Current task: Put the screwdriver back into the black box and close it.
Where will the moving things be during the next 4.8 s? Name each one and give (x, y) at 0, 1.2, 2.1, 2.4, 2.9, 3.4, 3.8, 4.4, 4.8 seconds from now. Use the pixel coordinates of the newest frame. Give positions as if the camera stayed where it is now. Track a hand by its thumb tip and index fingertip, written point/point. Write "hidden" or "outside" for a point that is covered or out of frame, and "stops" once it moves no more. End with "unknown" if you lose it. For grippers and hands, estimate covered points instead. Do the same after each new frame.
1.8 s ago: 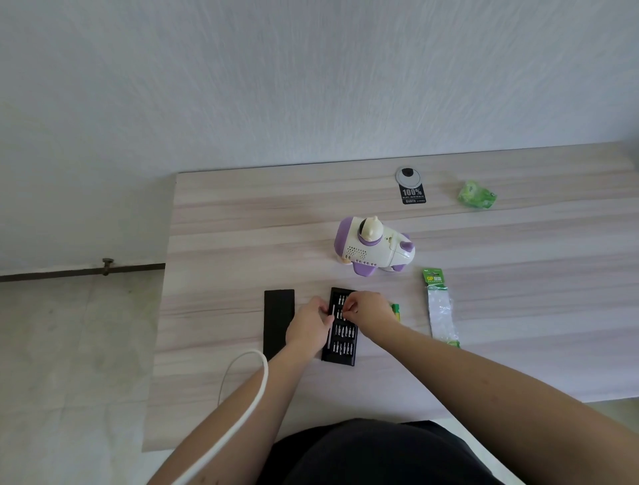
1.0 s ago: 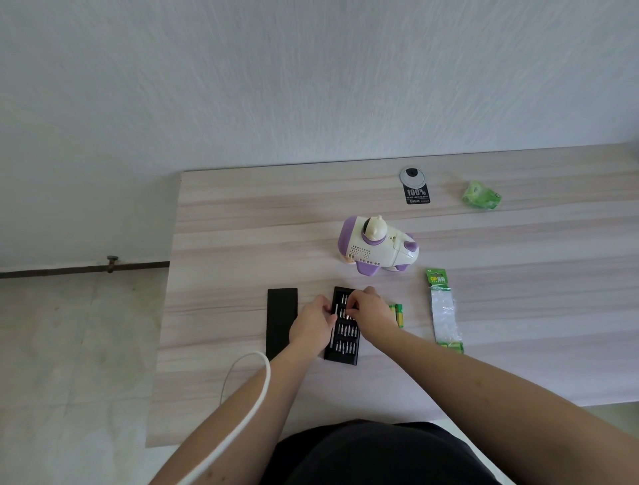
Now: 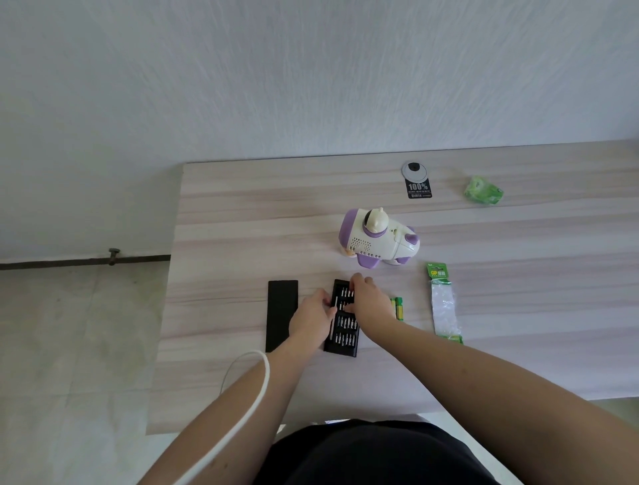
black screwdriver bit tray: (342, 319) (343, 323) (355, 329) (355, 328) (365, 314) (379, 293) (387, 285) stops
black box sleeve: (282, 315) (282, 315) (278, 311) (288, 313) (289, 308) (295, 304) (304, 296) (311, 294) (312, 296)
left hand: (333, 303)/(329, 304) (327, 329)/(323, 316) (289, 324)/(277, 300) (292, 330)/(281, 297) (294, 323)/(288, 285) (291, 323)/(298, 278) (300, 316)/(309, 270) (303, 314)/(314, 268) (304, 315)/(314, 270)
right hand: (346, 306)/(356, 287) (347, 314)/(372, 288) (361, 323)/(377, 306) (372, 314)/(375, 307) (394, 308)/(384, 303) (411, 288)/(403, 278) (422, 279)/(412, 269) (424, 274)/(415, 265) (425, 273)/(415, 265)

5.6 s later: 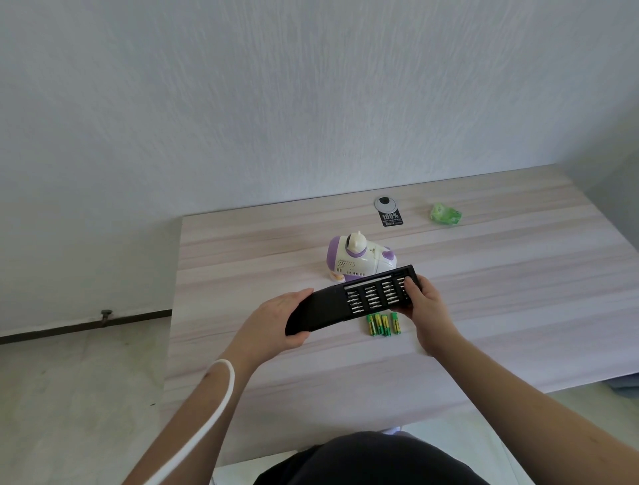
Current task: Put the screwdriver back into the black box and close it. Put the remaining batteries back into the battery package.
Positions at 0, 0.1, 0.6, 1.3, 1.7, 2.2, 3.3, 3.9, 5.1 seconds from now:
black screwdriver bit tray: (379, 293) (379, 293) (377, 296) (377, 303) (375, 303) (346, 300) hidden hidden hidden
black box sleeve: (313, 312) (312, 312) (317, 314) (323, 314) (310, 310) (302, 306) (324, 302) (329, 319) (316, 335)
left hand: (307, 329)/(311, 287) (308, 332)/(312, 288) (310, 333)/(313, 291) (321, 332)/(328, 293) (282, 282)/(288, 282) (268, 282)/(277, 282) (305, 306)/(304, 287) (313, 330)/(308, 322) (314, 345)/(300, 336)
right hand: (405, 281)/(396, 275) (406, 281)/(396, 276) (406, 284)/(396, 278) (402, 294)/(391, 288) (399, 297)/(391, 284) (376, 276)/(362, 278) (337, 294)/(349, 277) (337, 303)/(341, 293) (394, 316)/(396, 310)

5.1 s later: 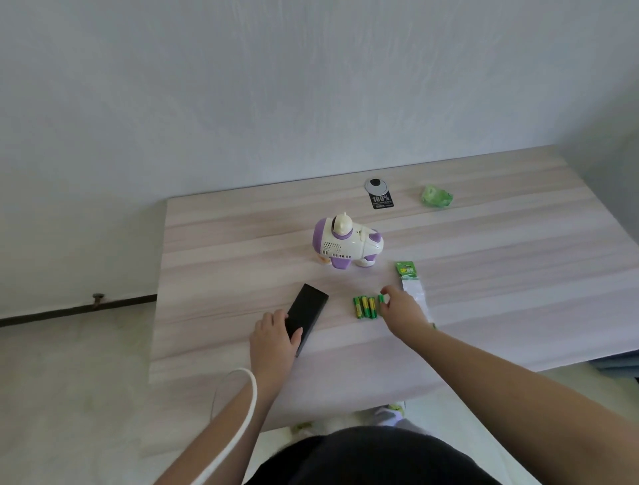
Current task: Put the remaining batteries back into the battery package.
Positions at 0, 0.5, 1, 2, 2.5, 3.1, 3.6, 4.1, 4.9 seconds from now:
green and clear battery package: (414, 294) (414, 294) (414, 294) (456, 233) (464, 218) (442, 235) (387, 239) (363, 233) (366, 244)
green and gold battery: (381, 304) (389, 298) (454, 293) (512, 237) (510, 231) (447, 253) (419, 245) (391, 231) (358, 273)
left hand: (300, 327)/(286, 319) (351, 309)/(348, 303) (426, 314)/(403, 311) (468, 257)/(446, 240) (455, 234)/(456, 221) (425, 243)/(435, 234) (376, 247)/(372, 233) (347, 240)/(354, 230) (349, 252)/(359, 242)
right hand: (381, 299)/(383, 293) (388, 302)/(393, 298) (452, 293)/(455, 286) (508, 239)/(514, 233) (516, 237)/(512, 223) (457, 254)/(452, 243) (433, 248)/(422, 250) (389, 240)/(382, 234) (359, 269)/(349, 262)

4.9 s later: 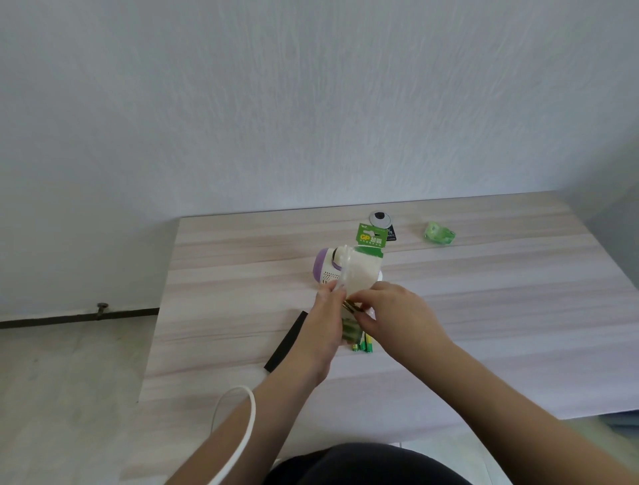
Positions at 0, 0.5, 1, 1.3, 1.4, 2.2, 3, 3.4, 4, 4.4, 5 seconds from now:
green and clear battery package: (360, 280) (374, 281) (381, 282) (364, 281) (355, 285) (331, 293) (361, 282) (374, 283) (361, 286) (360, 286) (333, 285)
green and gold battery: (351, 307) (369, 300) (367, 305) (366, 308) (357, 312) (333, 322) (362, 310) (374, 314) (365, 316) (362, 315) (338, 314)
green and gold battery: (369, 343) (369, 343) (369, 343) (369, 343) (369, 343) (375, 340) (388, 299) (388, 302) (368, 303) (365, 305) (338, 306)
left hand: (344, 286)/(355, 277) (357, 297)/(371, 298) (366, 299)/(376, 297) (349, 297)/(358, 292) (339, 301)/(348, 295) (315, 311)/(327, 307) (343, 296)/(358, 293) (356, 296)/(369, 293) (348, 291)/(359, 294) (342, 291)/(358, 291) (324, 296)/(336, 298)
right hand: (353, 304)/(344, 295) (366, 295)/(365, 287) (382, 301)/(370, 303) (402, 279)/(392, 276) (409, 276)/(406, 279) (371, 339)/(379, 336) (391, 304)/(391, 299) (389, 303)/(390, 299) (384, 302)/(372, 289) (380, 296)/(363, 293) (373, 315)/(367, 312)

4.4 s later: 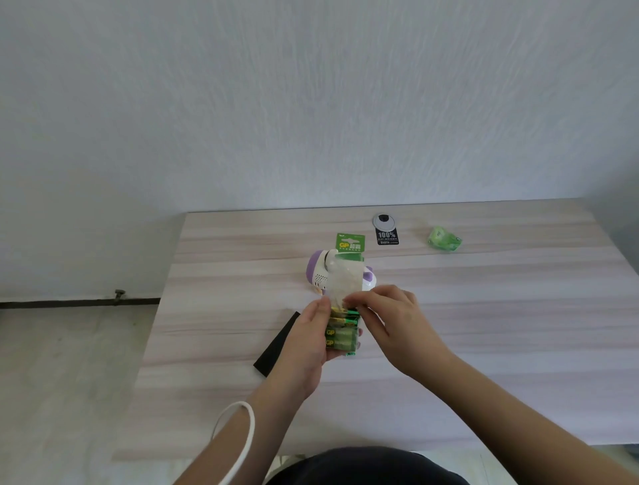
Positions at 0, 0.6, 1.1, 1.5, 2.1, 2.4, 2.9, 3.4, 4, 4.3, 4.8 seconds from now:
green and clear battery package: (345, 292) (320, 289) (308, 286) (315, 282) (332, 286) (339, 287) (336, 292) (312, 302) (304, 301) (322, 296) (343, 300)
green and gold battery: (343, 322) (322, 319) (308, 315) (313, 312) (330, 317) (338, 318) (339, 324) (313, 334) (302, 333) (318, 328) (339, 333)
green and gold battery: (344, 313) (322, 310) (307, 307) (311, 302) (329, 308) (337, 308) (339, 314) (313, 325) (300, 324) (317, 317) (340, 323)
green and gold battery: (352, 345) (352, 345) (358, 343) (347, 304) (342, 298) (335, 300) (339, 304) (314, 316) (302, 314) (320, 309) (342, 314)
green and gold battery: (345, 346) (345, 346) (345, 346) (345, 346) (345, 346) (345, 346) (348, 341) (351, 337) (340, 328) (344, 300) (338, 302)
left hand: (325, 296)/(342, 297) (308, 299)/(322, 303) (292, 295)/(305, 298) (295, 289)/(315, 294) (311, 294)/(330, 294) (318, 290)/(340, 294) (325, 295)/(336, 299) (303, 306)/(315, 312) (280, 304)/(307, 314) (299, 300)/(327, 310) (321, 297)/(342, 305)
right hand: (360, 305)/(344, 300) (363, 321)/(358, 318) (360, 345)/(365, 343) (349, 312)/(347, 305) (347, 305)/(347, 289) (351, 300)/(349, 299) (368, 293)/(360, 292) (348, 337)/(347, 329) (344, 332)/(343, 322) (351, 308)/(343, 296) (349, 306)/(353, 289)

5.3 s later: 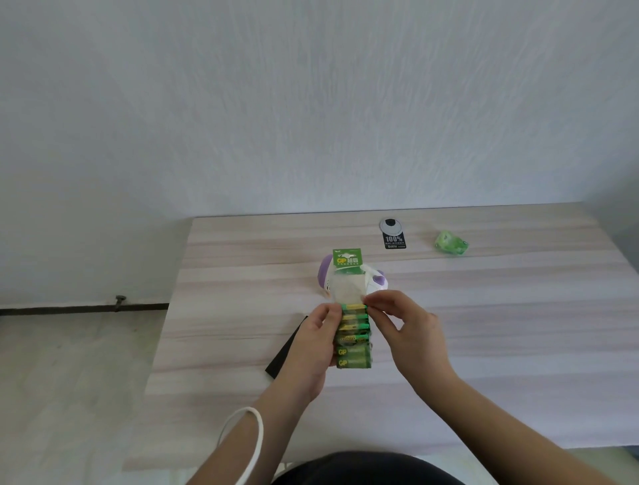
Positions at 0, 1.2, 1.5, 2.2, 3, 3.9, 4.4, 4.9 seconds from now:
black box sleeve: (286, 351) (286, 351) (286, 351) (286, 351) (286, 351) (301, 346) (293, 346) (288, 314)
green and clear battery package: (351, 307) (347, 307) (343, 311) (326, 312) (295, 319) (339, 328) (353, 330) (367, 289)
green and gold battery: (352, 339) (358, 337) (350, 343) (326, 347) (298, 351) (334, 358) (350, 360) (374, 318)
green and gold battery: (353, 328) (355, 328) (348, 334) (324, 337) (297, 342) (335, 349) (350, 350) (371, 307)
green and gold battery: (354, 318) (353, 319) (347, 324) (323, 328) (297, 332) (335, 340) (349, 342) (368, 298)
green and gold battery: (353, 308) (350, 310) (345, 314) (329, 314) (292, 322) (329, 331) (347, 333) (368, 293)
left hand: (337, 303)/(350, 307) (336, 309)/(342, 314) (333, 311)/(337, 314) (319, 311)/(320, 315) (292, 318)/(294, 322) (313, 355)/(289, 333) (300, 366)/(281, 349) (300, 308)/(284, 306)
right hand: (369, 311)/(366, 303) (364, 311)/(361, 304) (359, 314)/(355, 310) (325, 316)/(325, 320) (302, 324)/(294, 323) (344, 335)/(339, 331) (358, 335)/(352, 332) (375, 288)/(369, 289)

